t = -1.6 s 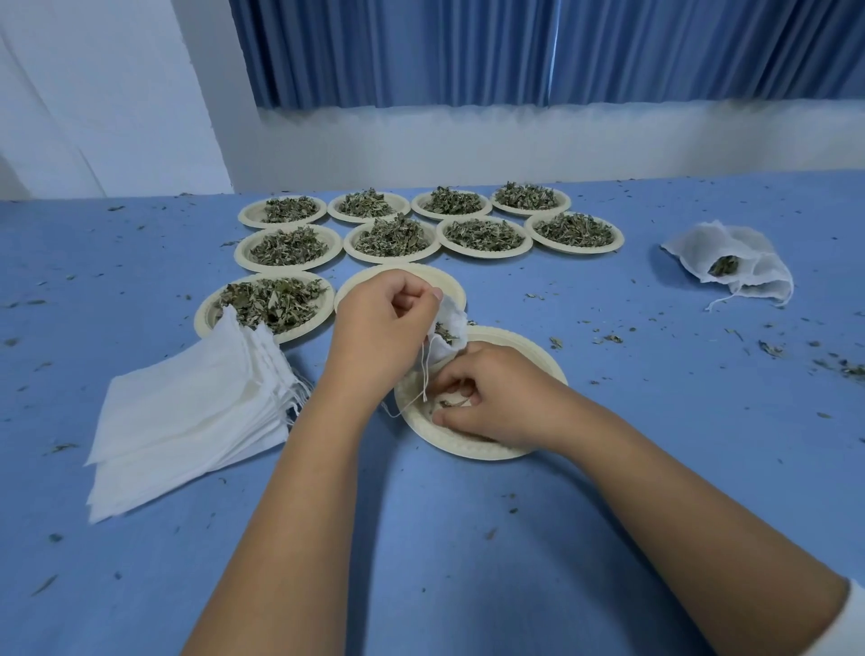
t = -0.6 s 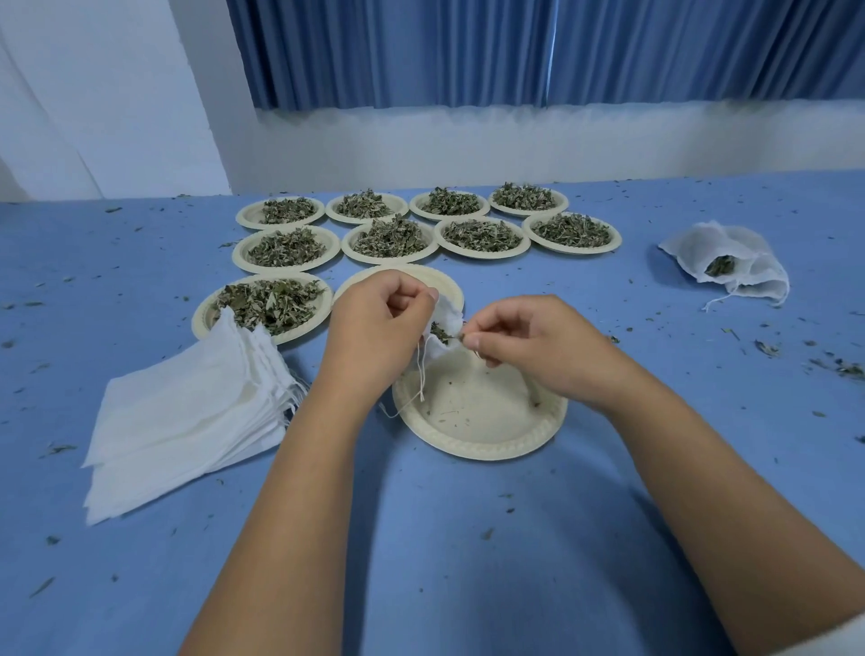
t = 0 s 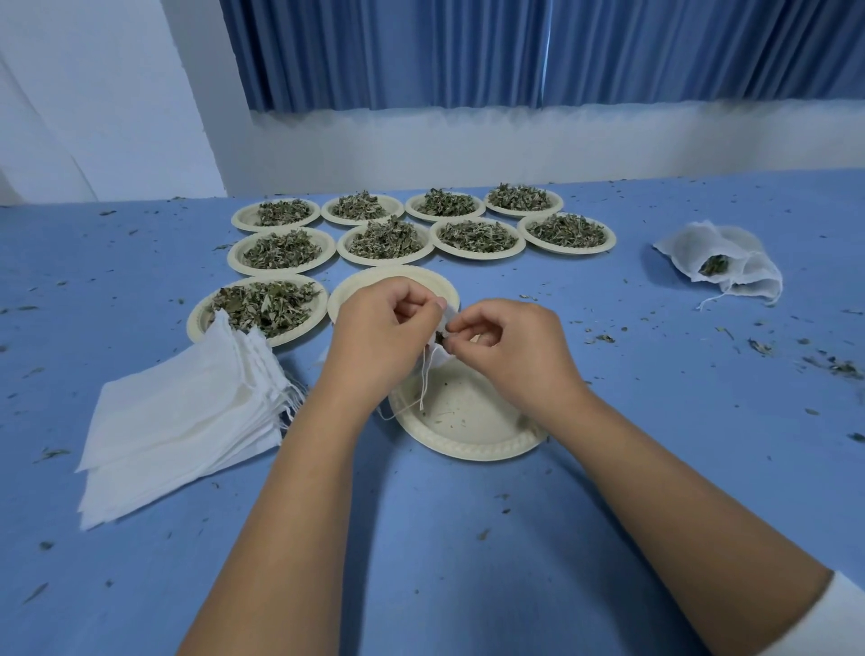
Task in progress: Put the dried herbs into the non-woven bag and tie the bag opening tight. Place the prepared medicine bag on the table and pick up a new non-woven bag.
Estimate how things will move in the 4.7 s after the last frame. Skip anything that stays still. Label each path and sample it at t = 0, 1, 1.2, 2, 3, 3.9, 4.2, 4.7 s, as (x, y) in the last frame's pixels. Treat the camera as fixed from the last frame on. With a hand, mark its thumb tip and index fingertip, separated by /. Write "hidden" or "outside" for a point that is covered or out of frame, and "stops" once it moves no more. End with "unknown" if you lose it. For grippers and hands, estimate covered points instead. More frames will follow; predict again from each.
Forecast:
white non-woven drawstring bag: (435, 344) (430, 347) (434, 346) (430, 327) (593, 245) (677, 244) (682, 243) (676, 250)
left hand: (435, 299)/(442, 309) (424, 294)/(433, 304) (434, 307)/(445, 317) (420, 279)/(426, 295) (631, 310)/(640, 300) (661, 322)/(660, 283) (659, 319)/(660, 285) (596, 279)/(596, 255)
right hand: (446, 340)/(444, 333) (444, 362)/(430, 366) (439, 381)/(448, 386) (456, 335)/(432, 327) (627, 294)/(631, 282) (658, 262)/(647, 269) (660, 261)/(662, 256) (593, 276)/(584, 283)

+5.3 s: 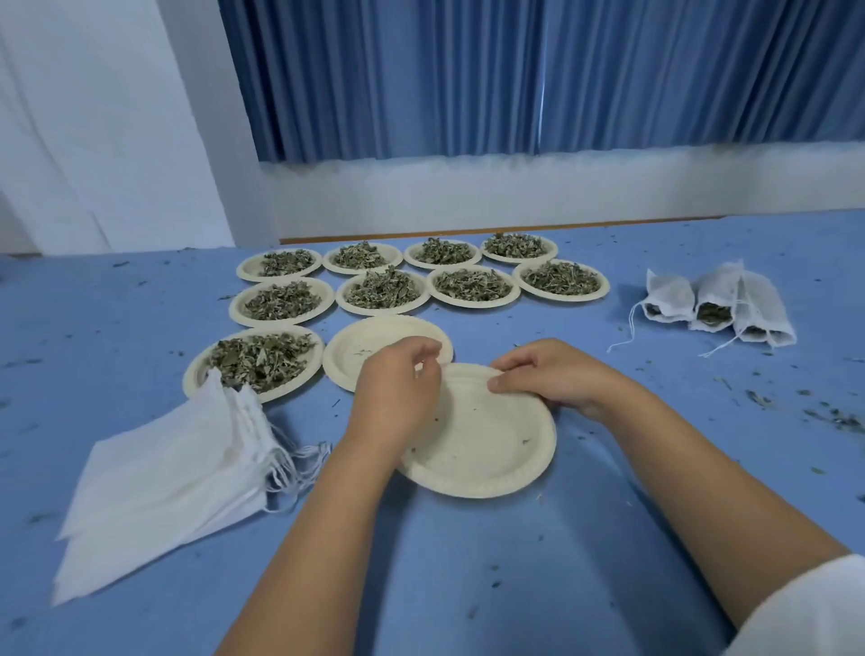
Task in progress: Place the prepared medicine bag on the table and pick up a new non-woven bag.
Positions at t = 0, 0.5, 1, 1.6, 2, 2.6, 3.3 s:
empty paper plate: (473, 429) (393, 338) (376, 344) (379, 352) stops
paper plate of dried herbs: (473, 287) (473, 287) (473, 287) (471, 286) (473, 295) (499, 327) (494, 393)
left hand: (425, 356)/(438, 341) (399, 354)/(393, 337) (397, 369)/(401, 355) (384, 356)/(388, 335) (387, 354)/(388, 334) (399, 387)/(406, 370) (407, 375)/(418, 359)
right hand: (488, 383)/(484, 376) (461, 348)/(455, 349) (448, 343)/(442, 349) (478, 316)/(477, 301) (481, 315)/(478, 305) (525, 354)/(517, 343) (479, 452)/(483, 430)

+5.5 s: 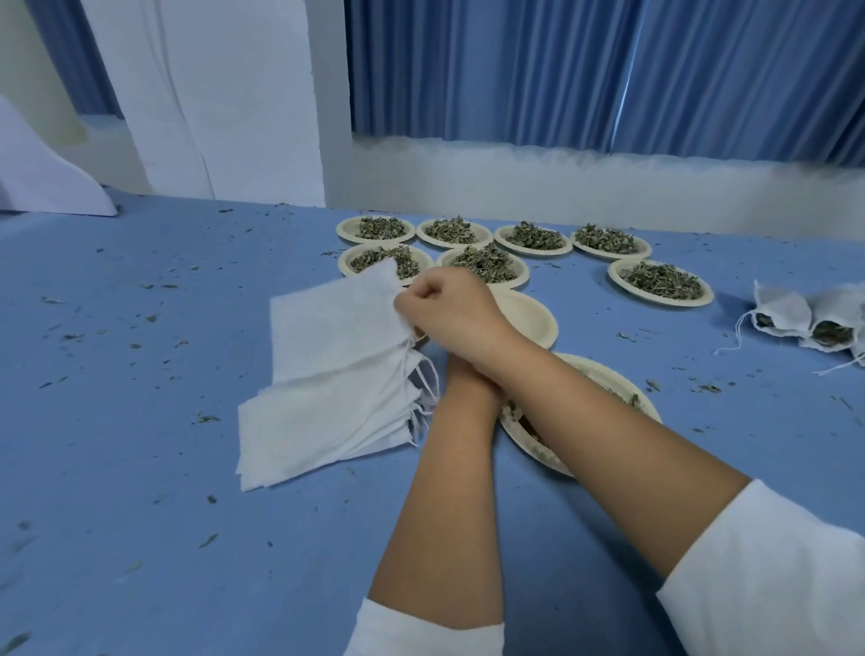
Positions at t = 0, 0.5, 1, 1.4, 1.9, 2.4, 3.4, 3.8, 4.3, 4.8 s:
white non-woven drawstring bag: (338, 322) (536, 262) (503, 289) (521, 303) (473, 278) (508, 348) (527, 356) (526, 355) (529, 371) (522, 365)
clump of dried herbs: hidden hidden hidden hidden hidden hidden (577, 346) (578, 351) (562, 336) (558, 356)
right hand: (402, 301)/(413, 321) (578, 289)/(579, 285) (540, 316)/(548, 305) (545, 316)/(547, 309) (516, 333)/(535, 333) (548, 395)/(544, 371) (583, 336)/(581, 326) (575, 343)/(579, 338) (561, 328)/(564, 322) (556, 366)/(553, 362)

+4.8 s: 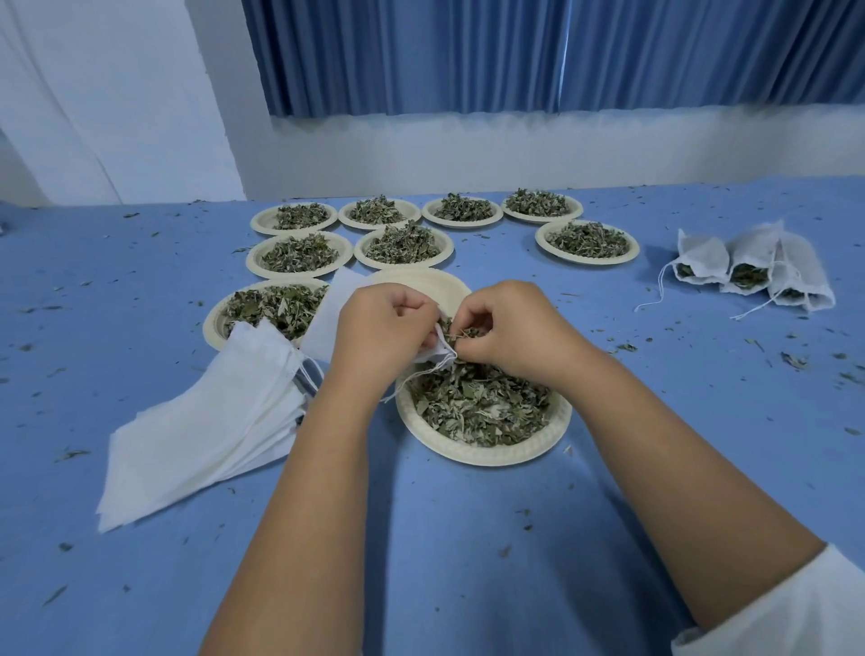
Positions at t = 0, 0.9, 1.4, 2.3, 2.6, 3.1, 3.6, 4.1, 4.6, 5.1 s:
white non-woven drawstring bag: (422, 350) (423, 343) (430, 364) (433, 349) (431, 345) (428, 342) (441, 340) (436, 348) (436, 351) (408, 316)
clump of dried herbs: (457, 335) (457, 325) (471, 349) (459, 320) (456, 317) (449, 316) (453, 321) (453, 314) (451, 336) hidden
left hand: (428, 311)/(439, 316) (431, 300)/(436, 304) (459, 324)/(461, 337) (431, 304)/(440, 313) (428, 300)/(438, 306) (419, 300)/(428, 308) (432, 297)/(439, 305) (432, 300)/(441, 306) (432, 302)/(443, 306) (374, 284)/(395, 284)
right hand: (457, 346)/(450, 343) (439, 322)/(448, 308) (453, 336)/(453, 333) (447, 326)/(447, 321) (446, 319)/(458, 335) (448, 300)/(441, 307) (435, 324)/(436, 310) (439, 329)/(439, 323) (439, 325)/(451, 321) (455, 315)/(453, 335)

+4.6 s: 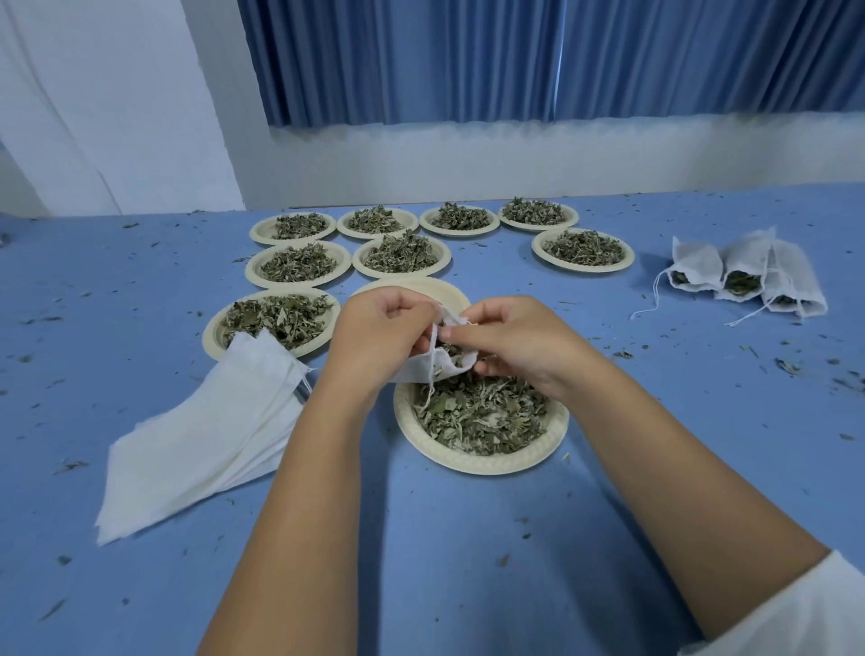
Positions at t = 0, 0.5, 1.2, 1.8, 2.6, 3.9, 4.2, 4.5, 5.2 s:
white non-woven drawstring bag: (434, 360) (406, 326) (419, 326) (404, 331) (446, 345) (420, 343) (424, 347) (446, 355) (424, 374)
clump of dried herbs: hidden hidden hidden hidden hidden (487, 358) (502, 309) (480, 303) (470, 343)
left hand: (430, 312)/(440, 315) (372, 294)/(393, 294) (395, 300)/(406, 297) (371, 300)/(385, 292) (438, 308)/(445, 313) (404, 299)/(413, 306) (408, 302)/(417, 312) (433, 310)/(440, 321) (448, 325)/(454, 335)
right hand: (436, 335)/(448, 331) (452, 324)/(451, 344) (435, 324)/(435, 339) (464, 341)/(467, 347) (441, 341)/(466, 313) (463, 360)/(468, 342) (483, 301)/(497, 279) (469, 293)/(486, 270) (461, 358)/(450, 353)

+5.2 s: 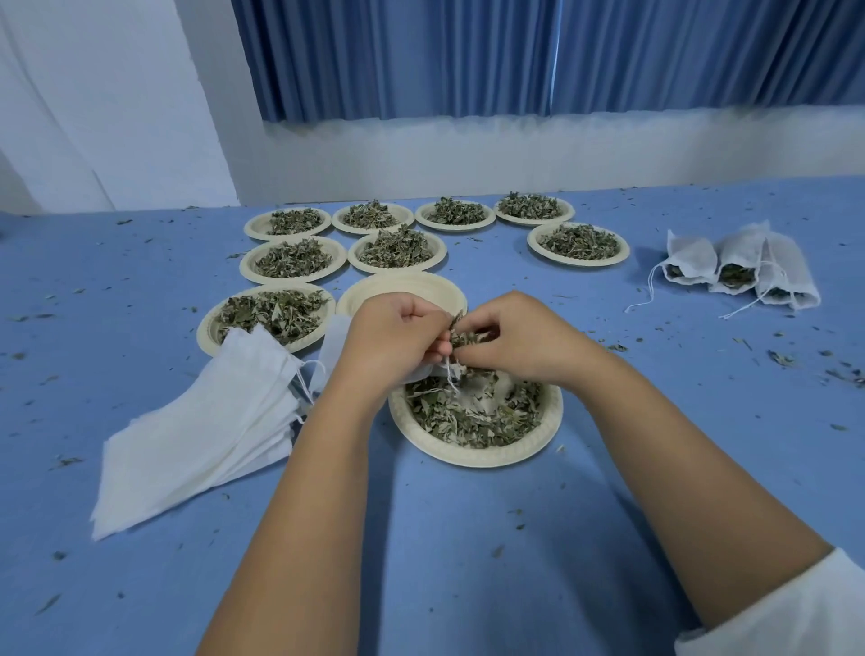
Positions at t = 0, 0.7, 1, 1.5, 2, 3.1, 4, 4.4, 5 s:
white non-woven drawstring bag: (419, 368) (409, 371) (412, 366) (427, 363) (421, 359) (432, 371) (434, 371) (424, 350) (411, 349)
clump of dried herbs: (465, 337) (463, 352) (456, 339) (459, 338) (450, 326) hidden hidden hidden hidden
left hand: (442, 319)/(448, 329) (443, 324)/(447, 334) (437, 312)/(437, 321) (443, 311)/(438, 316) (431, 307)/(427, 312) (450, 316)/(450, 323) (438, 316)/(443, 323) (414, 296)/(409, 306) (402, 294)/(402, 303)
right hand: (456, 352)/(445, 347) (454, 343)/(459, 325) (451, 320)/(455, 311) (447, 325)/(436, 331) (451, 315)/(442, 326) (450, 349)/(460, 341) (441, 335)/(451, 337) (444, 305)/(456, 296) (434, 342)/(444, 341)

